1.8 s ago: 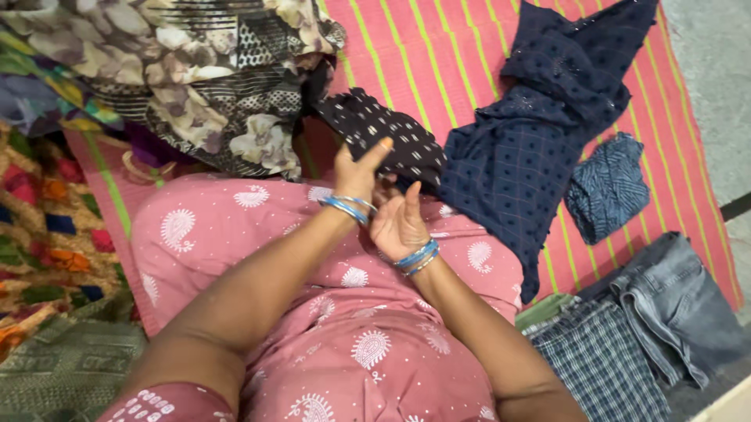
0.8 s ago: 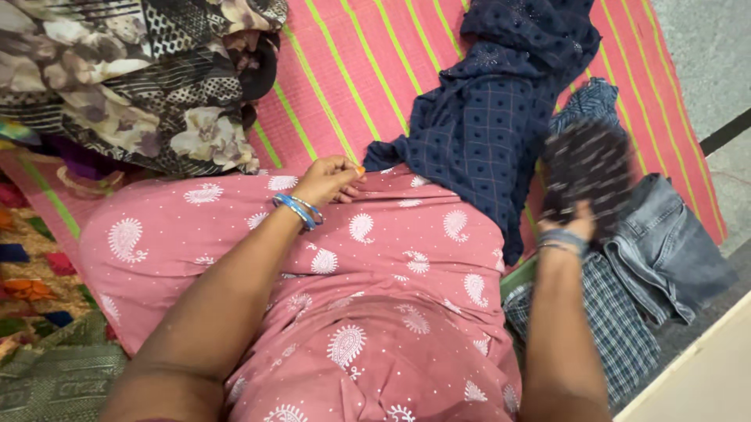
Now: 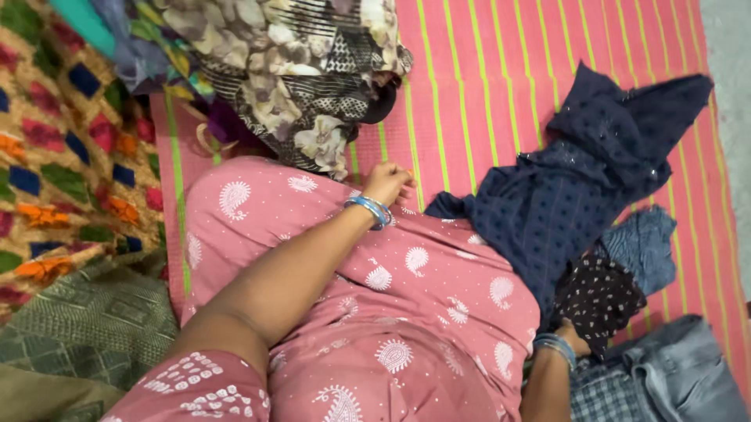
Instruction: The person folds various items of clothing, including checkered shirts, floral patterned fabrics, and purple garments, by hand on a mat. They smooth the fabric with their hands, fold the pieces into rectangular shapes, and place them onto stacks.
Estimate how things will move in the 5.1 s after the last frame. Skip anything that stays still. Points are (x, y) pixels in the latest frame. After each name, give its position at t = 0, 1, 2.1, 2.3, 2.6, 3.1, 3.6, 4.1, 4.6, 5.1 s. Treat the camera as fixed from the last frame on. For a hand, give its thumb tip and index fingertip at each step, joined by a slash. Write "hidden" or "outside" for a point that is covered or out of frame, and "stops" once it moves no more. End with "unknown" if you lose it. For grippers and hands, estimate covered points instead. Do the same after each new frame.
folded black cloth with white motifs: (598, 299) (561, 276) stops
cream and grey floral fabric: (293, 70) (293, 70) (293, 70) (293, 70) (295, 41) (350, 86) (346, 80) (376, 91) (385, 74) (484, 50)
dark brown fabric with pink flowers: (381, 96) (402, 167) (386, 119) (203, 95) stops
left hand: (409, 172)/(409, 178) (431, 276)/(434, 273) (409, 141)/(412, 109) (276, 48)/(202, 19) (292, 77)/(288, 62) (443, 249)/(440, 246) (315, 86)/(270, 59) (413, 242)/(408, 243) (411, 227)/(402, 234) (418, 208)/(436, 202)
right hand: (548, 315)/(581, 337) (426, 250)/(453, 204) (461, 203)/(475, 189) (459, 205)/(473, 189) (456, 208)/(470, 192) (457, 206)/(468, 190) (459, 207)/(470, 192) (466, 201)/(470, 188) (389, 155)/(426, 105) (583, 14)/(562, 1)

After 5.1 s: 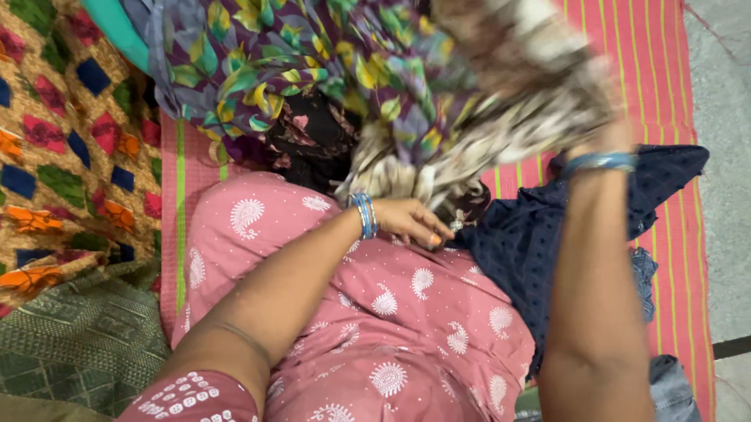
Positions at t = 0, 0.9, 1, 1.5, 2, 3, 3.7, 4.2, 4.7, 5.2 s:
cream and grey floral fabric: (516, 100) (476, 133) (482, 118) (520, 51) stops
dark brown fabric with pink flowers: (311, 141) (311, 141) (385, 182) (395, 135) (399, 138) (422, 159) (430, 155) (462, 150) (441, 142) (451, 156)
purple fabric with yellow-green leaves: (299, 64) (291, 75) (297, 75) (275, 67) (269, 65) (271, 68) (285, 58) (274, 56) (285, 43) (307, 28)
left hand: (435, 244)/(450, 238) (358, 93)/(364, 101) (364, 97)/(370, 103) (375, 106)/(379, 105) (387, 112)/(388, 114) (371, 100)/(373, 102) (386, 128)/(383, 122) (365, 91)/(349, 60) (370, 89)/(346, 58) (381, 91)/(345, 63)
right hand: (611, 81)/(593, 66) (477, 181)/(480, 165) (509, 131)/(522, 113) (419, 159)/(440, 112) (343, 206)/(355, 167) (534, 205)/(546, 201) (352, 187)/(359, 173) (607, 238)/(608, 227) (415, 169)/(451, 134) (403, 190)/(390, 169)

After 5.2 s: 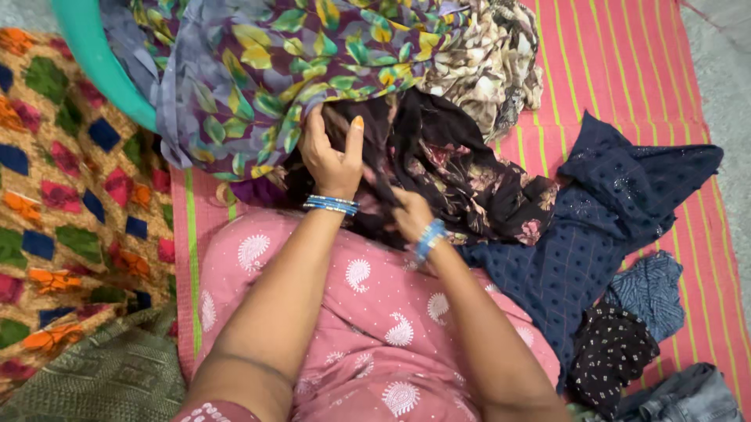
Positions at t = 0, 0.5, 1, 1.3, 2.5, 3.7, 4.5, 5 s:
dark brown fabric with pink flowers: (440, 170) (441, 167) (452, 169) (449, 170) (430, 180) (468, 184) (502, 183) (502, 183)
purple fabric with yellow-green leaves: (282, 73) (277, 83) (302, 85) (296, 87) (285, 78) (271, 103) (288, 107) (291, 103)
magenta-purple blouse: (258, 191) (258, 191) (258, 191) (258, 191) (258, 191) (258, 191) (326, 200) (362, 205)
left hand: (359, 120)/(322, 99) (358, 116)/(302, 96) (359, 125)/(354, 127) (370, 135)/(363, 137) (317, 103)/(288, 96) (314, 94)/(267, 66) (336, 109)/(316, 82) (333, 106)/(322, 87)
right hand: (398, 209)/(383, 190) (568, 219)/(575, 214) (371, 163)/(422, 125) (387, 160)/(388, 144) (500, 235)/(499, 234) (451, 216)/(468, 179) (288, 214)/(283, 199) (379, 227)/(378, 214)

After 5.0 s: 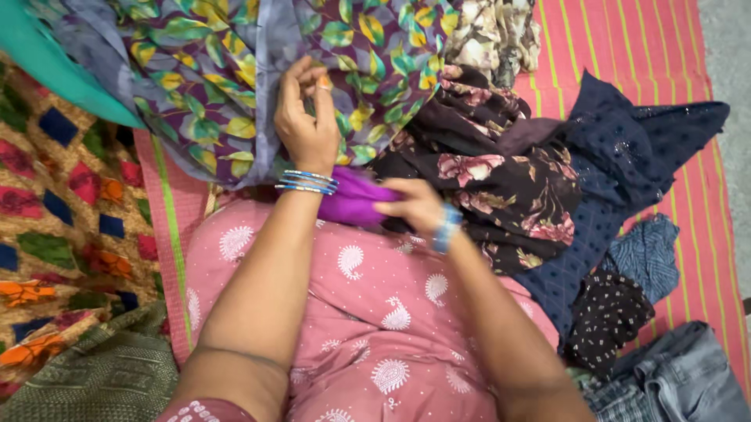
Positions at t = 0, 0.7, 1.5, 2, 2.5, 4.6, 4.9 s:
dark brown fabric with pink flowers: (493, 170) (493, 170) (493, 170) (493, 170) (493, 170) (477, 30) outside
purple fabric with yellow-green leaves: (276, 76) (292, 89) (280, 80) (279, 90) (272, 61) stops
magenta-purple blouse: (354, 197) (477, 242) (373, 200) (655, 303) (538, 379) (421, 255) (431, 225)
left hand: (321, 80)/(309, 58) (410, 189)/(412, 159) (373, 105)/(368, 80) (364, 90)/(358, 71) (451, 266)/(459, 223) (394, 229)/(398, 221) (384, 176)/(399, 169)
right hand: (376, 209)/(374, 195) (476, 210)/(475, 215) (398, 189)/(400, 182) (645, 271)/(643, 243) (470, 253)/(485, 247) (585, 54)/(593, 47) (504, 65)/(524, 27)

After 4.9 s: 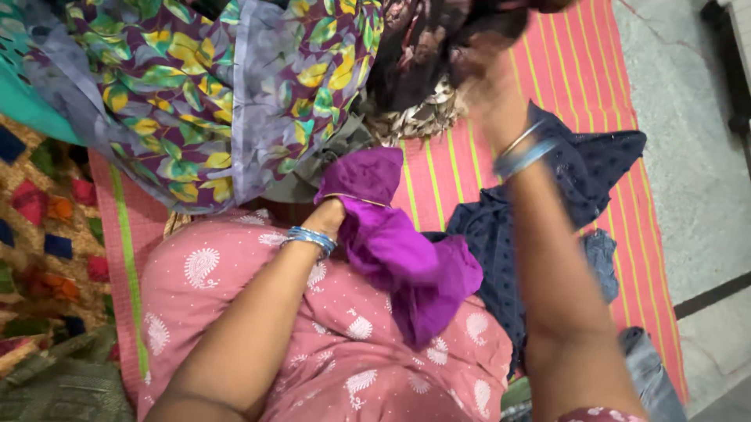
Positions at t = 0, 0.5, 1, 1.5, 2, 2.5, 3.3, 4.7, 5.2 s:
dark brown fabric with pink flowers: (440, 41) outside stops
magenta-purple blouse: (397, 246) (389, 243) (447, 254) (479, 286) (481, 318) (447, 289) (503, 262) (544, 312) (455, 266)
left hand: (358, 203)/(372, 195) (347, 188)/(356, 178) (367, 125)/(442, 93) (459, 282)/(488, 242) (424, 317)/(428, 298) (455, 273)/(431, 271) (499, 225)/(506, 219) (523, 350)/(549, 326) (482, 247)/(477, 251)
right hand: (463, 99)/(478, 66) (434, 298)/(445, 269) (505, 298)/(514, 282) (533, 310)/(543, 302) (557, 348)/(560, 346) (525, 327)/(537, 314) (560, 311)/(564, 314) (588, 279)/(599, 259) (474, 288)/(477, 294)

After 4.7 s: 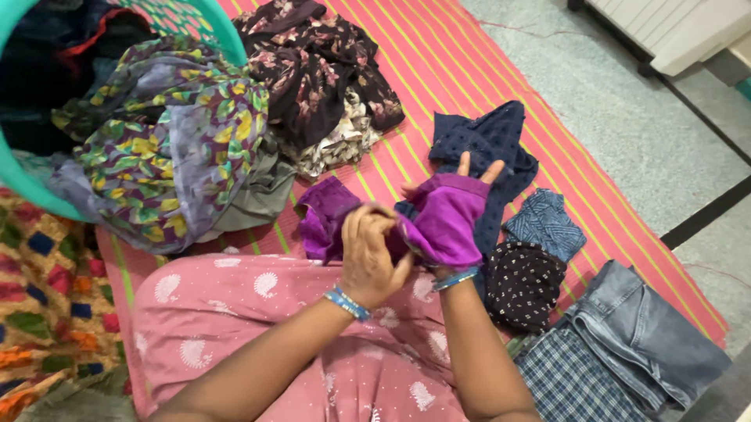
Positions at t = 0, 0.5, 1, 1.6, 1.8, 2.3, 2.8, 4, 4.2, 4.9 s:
magenta-purple blouse: (422, 220) (360, 223) (363, 238) (359, 232) (363, 232) (361, 220) (406, 138) (446, 225) (431, 239) (430, 233)
left hand: (409, 252)/(392, 216) (368, 199)/(375, 207) (375, 201)/(401, 222) (335, 197)/(350, 204) (348, 209)/(358, 212) (354, 175)/(351, 148) (383, 178)/(403, 136) (409, 226)/(409, 190) (408, 254)/(424, 222) (405, 255)/(418, 225)
right hand: (459, 186)/(462, 168) (383, 235)/(388, 238) (383, 236)/(356, 229) (429, 237)/(426, 233) (444, 232)/(445, 222) (426, 213)/(436, 183) (516, 146)/(523, 128) (511, 233)/(527, 205) (504, 251)/(519, 222) (502, 269)/(514, 231)

